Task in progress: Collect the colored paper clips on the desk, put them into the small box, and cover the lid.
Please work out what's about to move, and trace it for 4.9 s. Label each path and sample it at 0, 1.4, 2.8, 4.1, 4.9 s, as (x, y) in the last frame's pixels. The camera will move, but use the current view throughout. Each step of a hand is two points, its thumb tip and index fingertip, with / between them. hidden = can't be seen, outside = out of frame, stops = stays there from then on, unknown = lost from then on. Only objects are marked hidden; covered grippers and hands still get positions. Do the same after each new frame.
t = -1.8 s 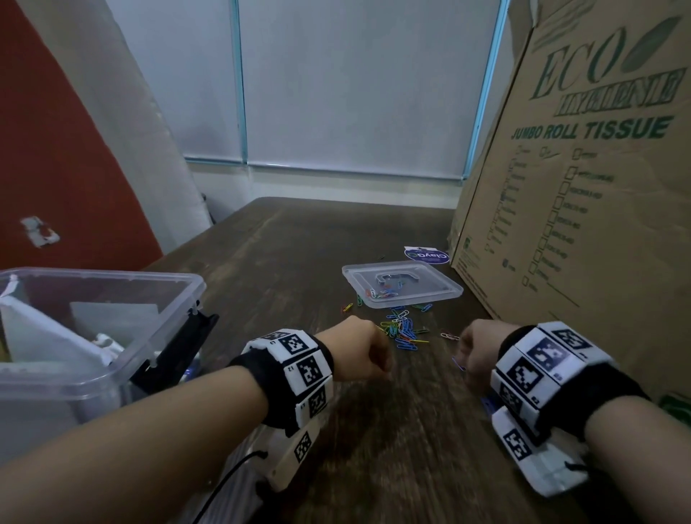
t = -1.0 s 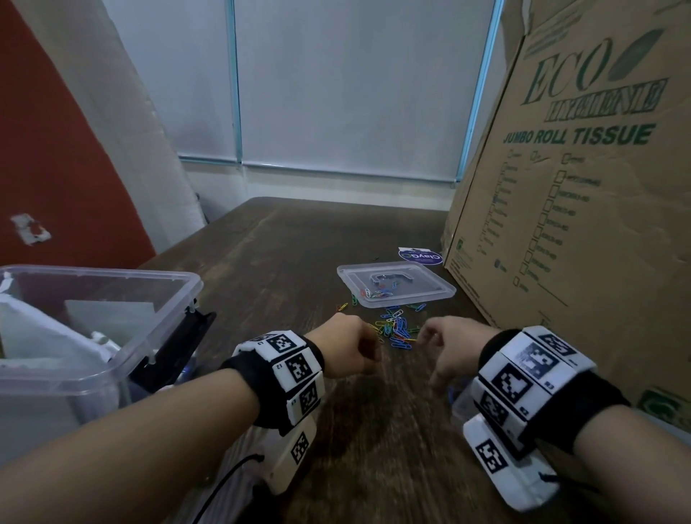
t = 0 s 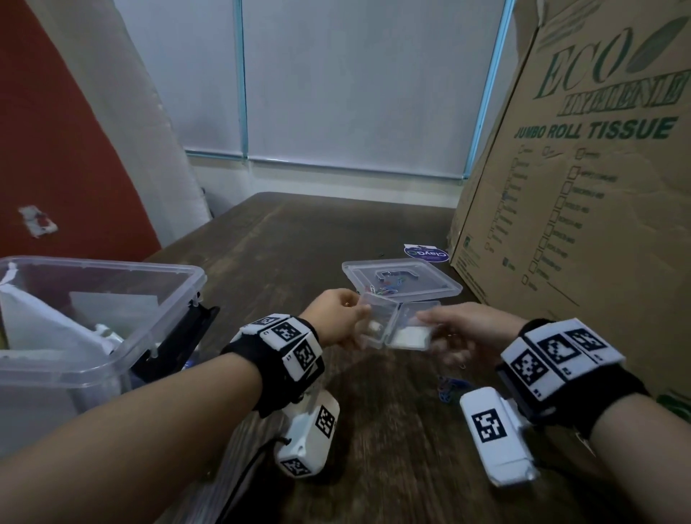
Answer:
small clear hinged plastic box: (394, 324) (394, 334) (378, 317) (375, 290) (441, 314)
left hand: (369, 307)/(371, 305) (369, 285)/(363, 279) (355, 279)/(357, 264) (355, 255)/(349, 257) (407, 341)/(398, 300)
right hand: (413, 319)/(410, 331) (458, 396)/(468, 403) (463, 369)/(467, 362) (404, 308)/(405, 309) (446, 330)/(438, 291)

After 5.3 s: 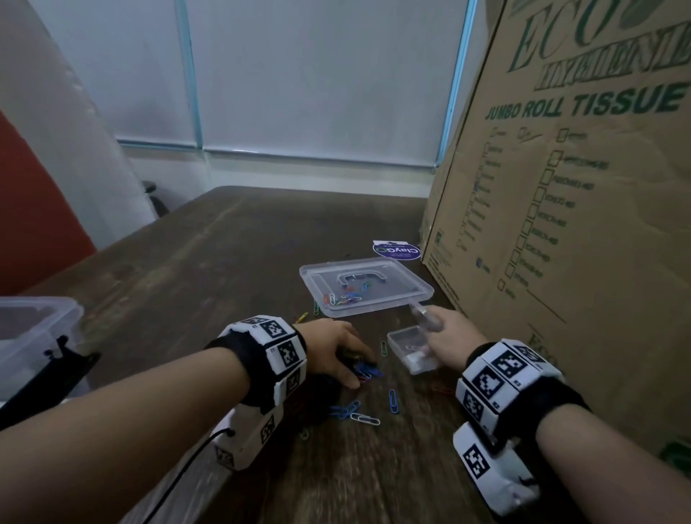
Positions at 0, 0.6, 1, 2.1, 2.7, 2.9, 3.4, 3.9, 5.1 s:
small clear hinged plastic box: (416, 344) (398, 347) (435, 321) (435, 298) (391, 322) (390, 321) (395, 328) (405, 320) (393, 322)
pile of colored paper clips: (358, 371) (400, 329) (340, 389) (340, 389) (340, 389) (340, 389) (335, 395) (351, 400) (341, 381)
left hand: (359, 383)/(376, 355) (401, 335)/(402, 324) (394, 370)/(402, 372) (400, 356)/(419, 348) (304, 315)/(306, 298) (315, 325)/(324, 309) (334, 379)/(330, 320) (352, 427)/(372, 379) (258, 398)/(250, 375)
right hand: (424, 333)/(408, 316) (399, 317)/(393, 326) (447, 312)/(450, 300) (453, 300)/(453, 264) (416, 317)/(403, 280) (414, 317)/(400, 281) (419, 324)/(405, 287) (421, 326)/(426, 283) (411, 324)/(419, 287)

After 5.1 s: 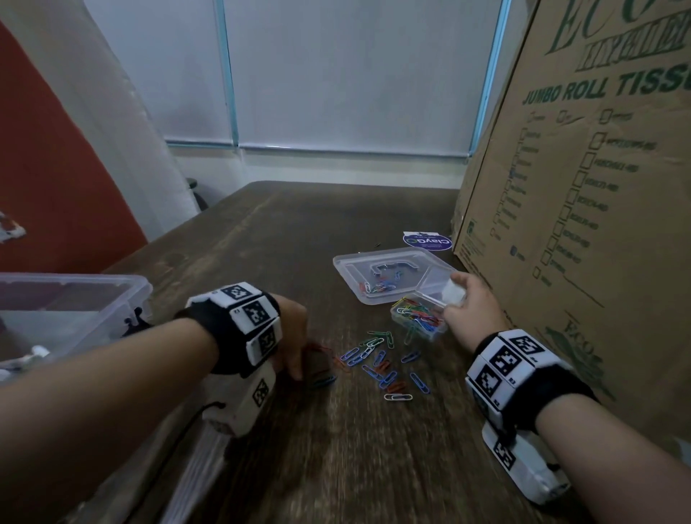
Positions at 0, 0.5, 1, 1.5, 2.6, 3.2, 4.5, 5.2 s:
small clear hinged plastic box: (424, 308) (435, 299) (436, 298) (430, 298) (432, 302) (432, 303) (424, 309) (425, 309)
pile of colored paper clips: (374, 362) (394, 369) (416, 317) (396, 369) (396, 369) (407, 373) (396, 381) (365, 368)
left hand: (297, 373)/(289, 353) (399, 368)/(396, 341) (425, 321)/(414, 318) (407, 293)/(404, 293) (324, 390)/(332, 376) (399, 402)/(419, 364) (363, 375)/(370, 364) (371, 401)/(392, 356)
right hand: (443, 309)/(451, 274) (452, 299)/(468, 268) (450, 300)/(463, 269) (445, 304)/(449, 271) (453, 301)/(460, 267) (452, 305)/(457, 269) (452, 309)/(447, 273) (451, 310)/(445, 273)

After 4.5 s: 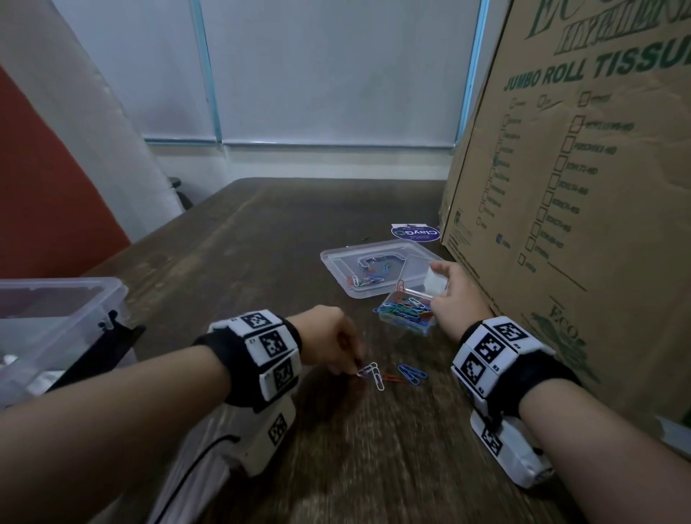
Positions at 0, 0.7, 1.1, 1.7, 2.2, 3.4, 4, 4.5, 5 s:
pile of colored paper clips: (383, 374) (351, 362) (348, 372) (405, 316) (409, 321) (403, 319) (405, 312) (406, 313) (404, 304)
left hand: (352, 369)/(359, 358) (360, 395)/(380, 349) (343, 377)/(354, 368) (412, 296)/(409, 282) (402, 295)/(424, 287) (373, 285)/(373, 283) (363, 364)/(368, 358) (351, 341)/(347, 345) (354, 264)/(348, 268)
right hand: (439, 300)/(433, 263) (437, 300)/(431, 264) (435, 305)/(425, 268) (429, 306)/(420, 271) (429, 306)/(422, 270) (427, 306)/(418, 272) (436, 302)/(429, 266) (437, 304)/(430, 268) (435, 294)/(430, 261)

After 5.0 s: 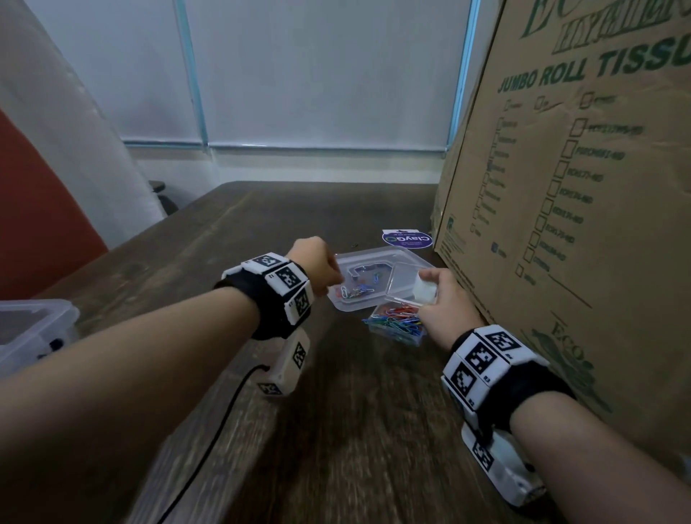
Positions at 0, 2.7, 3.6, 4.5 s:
small clear hinged plastic box: (402, 310) (434, 293) (428, 278) (409, 254)
large clear plastic lid with handle: (374, 278) (243, 275) (227, 273) (227, 273)
pile of colored paper clips: (395, 322) (427, 305) (422, 289) (406, 262)
small bunch of colored paper clips: (357, 290) (344, 337) stops
left hand: (341, 275)/(336, 280) (227, 302)/(220, 294) (327, 268)/(341, 274) (351, 252)/(371, 255)
right hand: (428, 309)/(422, 272) (450, 298)/(464, 262) (445, 280)/(451, 248) (426, 248)/(429, 225)

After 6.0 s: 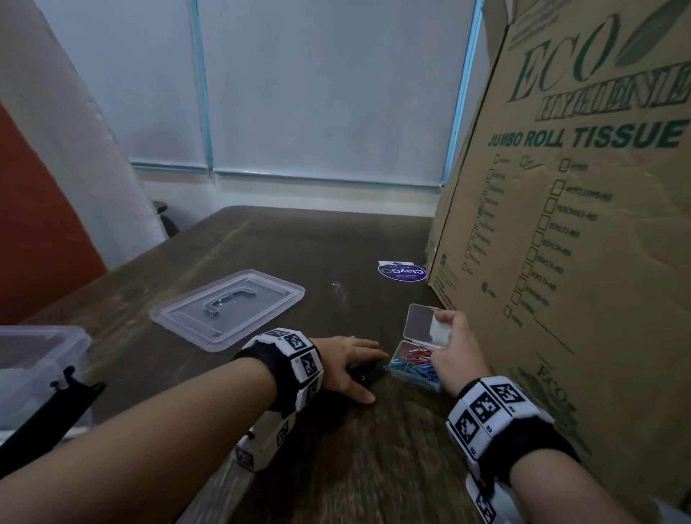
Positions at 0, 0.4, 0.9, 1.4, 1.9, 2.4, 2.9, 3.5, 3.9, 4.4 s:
small clear hinged plastic box: (418, 351) (413, 357) (401, 364) (401, 359) (408, 355) (405, 355) (409, 353) (405, 350) stops
pile of colored paper clips: (415, 366) (409, 371) (398, 379) (396, 373) (402, 367) (401, 366) (403, 367) (401, 362) stops
small bunch of colored paper clips: (365, 372) (343, 373) (341, 376) (379, 350) (346, 387) (353, 388) (353, 388) (347, 390) (366, 386) (365, 385)
left hand: (371, 398)/(385, 353) (353, 397)/(365, 360) (338, 371)/(351, 367) (379, 346)/(391, 328) (333, 399)/(330, 379) (339, 349)/(331, 349) (388, 343)/(389, 337) (331, 397)/(335, 386) (354, 395)/(374, 348) (358, 382)/(366, 374)
right hand: (442, 355)/(438, 315) (434, 358)/(428, 321) (422, 363)/(414, 329) (423, 361)/(419, 328) (434, 355)/(432, 322) (433, 355)/(427, 322) (432, 353)/(429, 321) (432, 351)/(430, 319) stops

